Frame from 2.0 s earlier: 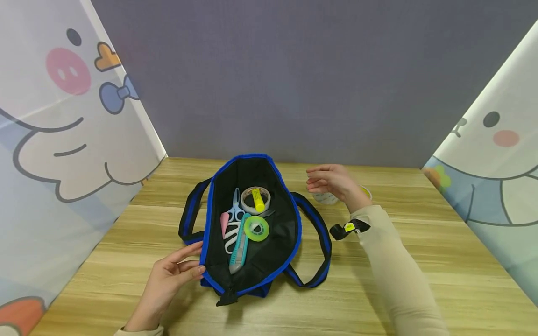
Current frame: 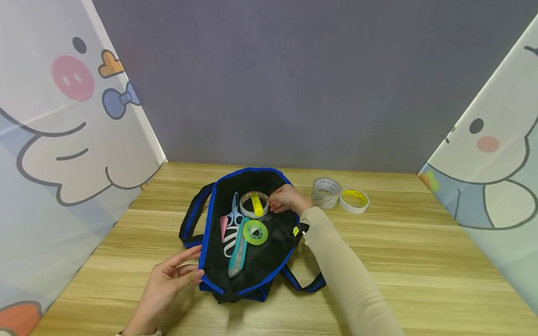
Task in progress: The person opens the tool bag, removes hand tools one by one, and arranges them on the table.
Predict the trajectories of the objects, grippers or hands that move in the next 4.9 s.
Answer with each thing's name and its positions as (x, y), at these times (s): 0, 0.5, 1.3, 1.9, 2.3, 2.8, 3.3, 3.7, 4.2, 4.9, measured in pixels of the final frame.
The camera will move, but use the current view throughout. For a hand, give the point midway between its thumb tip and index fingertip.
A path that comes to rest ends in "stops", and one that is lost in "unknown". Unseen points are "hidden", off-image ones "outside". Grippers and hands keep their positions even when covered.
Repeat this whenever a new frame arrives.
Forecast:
white tape roll with red-printed core: (254, 204) (254, 205) (253, 203) (253, 203) (253, 200) (254, 199) (267, 191) (286, 187) (313, 187) (349, 186)
right hand: (267, 201) (264, 205) (262, 203) (261, 199) (261, 195) (263, 194) (277, 186) (298, 183) (328, 184) (366, 186)

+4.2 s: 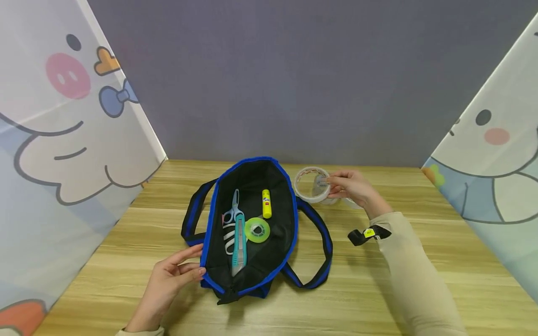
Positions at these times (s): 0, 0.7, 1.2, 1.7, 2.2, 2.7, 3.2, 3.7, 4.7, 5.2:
white tape roll with red-printed core: (313, 184) (350, 183) (370, 181) (382, 186) (391, 192) (390, 198) stops
right hand: (328, 180) (368, 182) (390, 183) (402, 190) (410, 197) (407, 203) (405, 206) (406, 203) (341, 174) (305, 172)

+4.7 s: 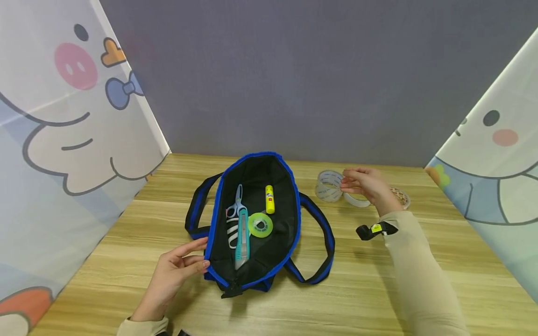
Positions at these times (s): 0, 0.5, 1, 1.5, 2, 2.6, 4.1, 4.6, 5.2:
yellow glue stick: (270, 199) (270, 199) (270, 199) (270, 199) (270, 199) (265, 200) (272, 190) (284, 185) (312, 180)
right hand: (346, 172) (309, 169) (284, 174) (269, 185) (270, 195) (264, 201) (269, 193) (281, 186) (312, 180)

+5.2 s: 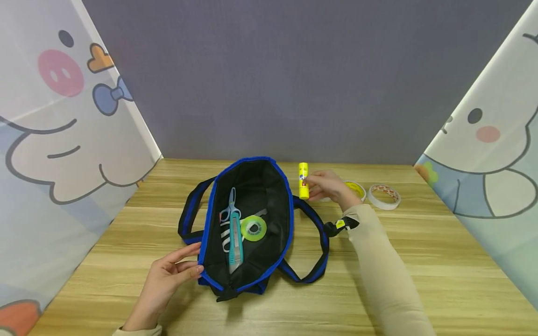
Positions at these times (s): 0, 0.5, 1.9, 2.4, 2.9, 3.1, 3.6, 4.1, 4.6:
yellow glue stick: (303, 181) (330, 178) (389, 181) (407, 182) (415, 183) (422, 186) (423, 190) (418, 192) (412, 193)
right hand: (304, 181) (333, 178) (394, 185) (414, 186) (430, 184) (436, 185) (443, 184) (432, 184) (422, 186)

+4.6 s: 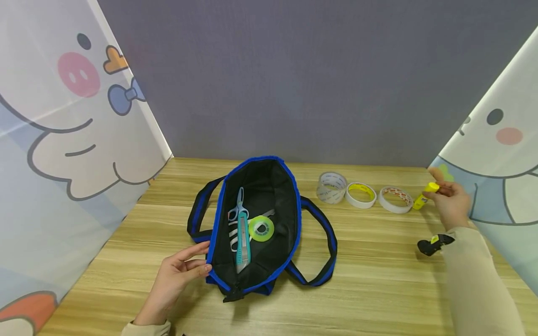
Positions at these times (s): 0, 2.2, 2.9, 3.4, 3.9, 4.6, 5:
right hand: (437, 190) (348, 166) (295, 181) (265, 198) (256, 214) (261, 225) (259, 225)

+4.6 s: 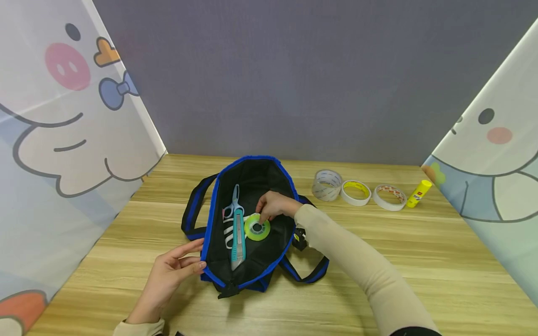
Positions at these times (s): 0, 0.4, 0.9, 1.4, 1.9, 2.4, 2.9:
small green tape roll: (257, 227) (256, 228) (256, 227) (258, 224) (274, 214) (298, 208) (317, 207)
right hand: (256, 223) (254, 223) (256, 221) (259, 216) (278, 207) (304, 202) (325, 202)

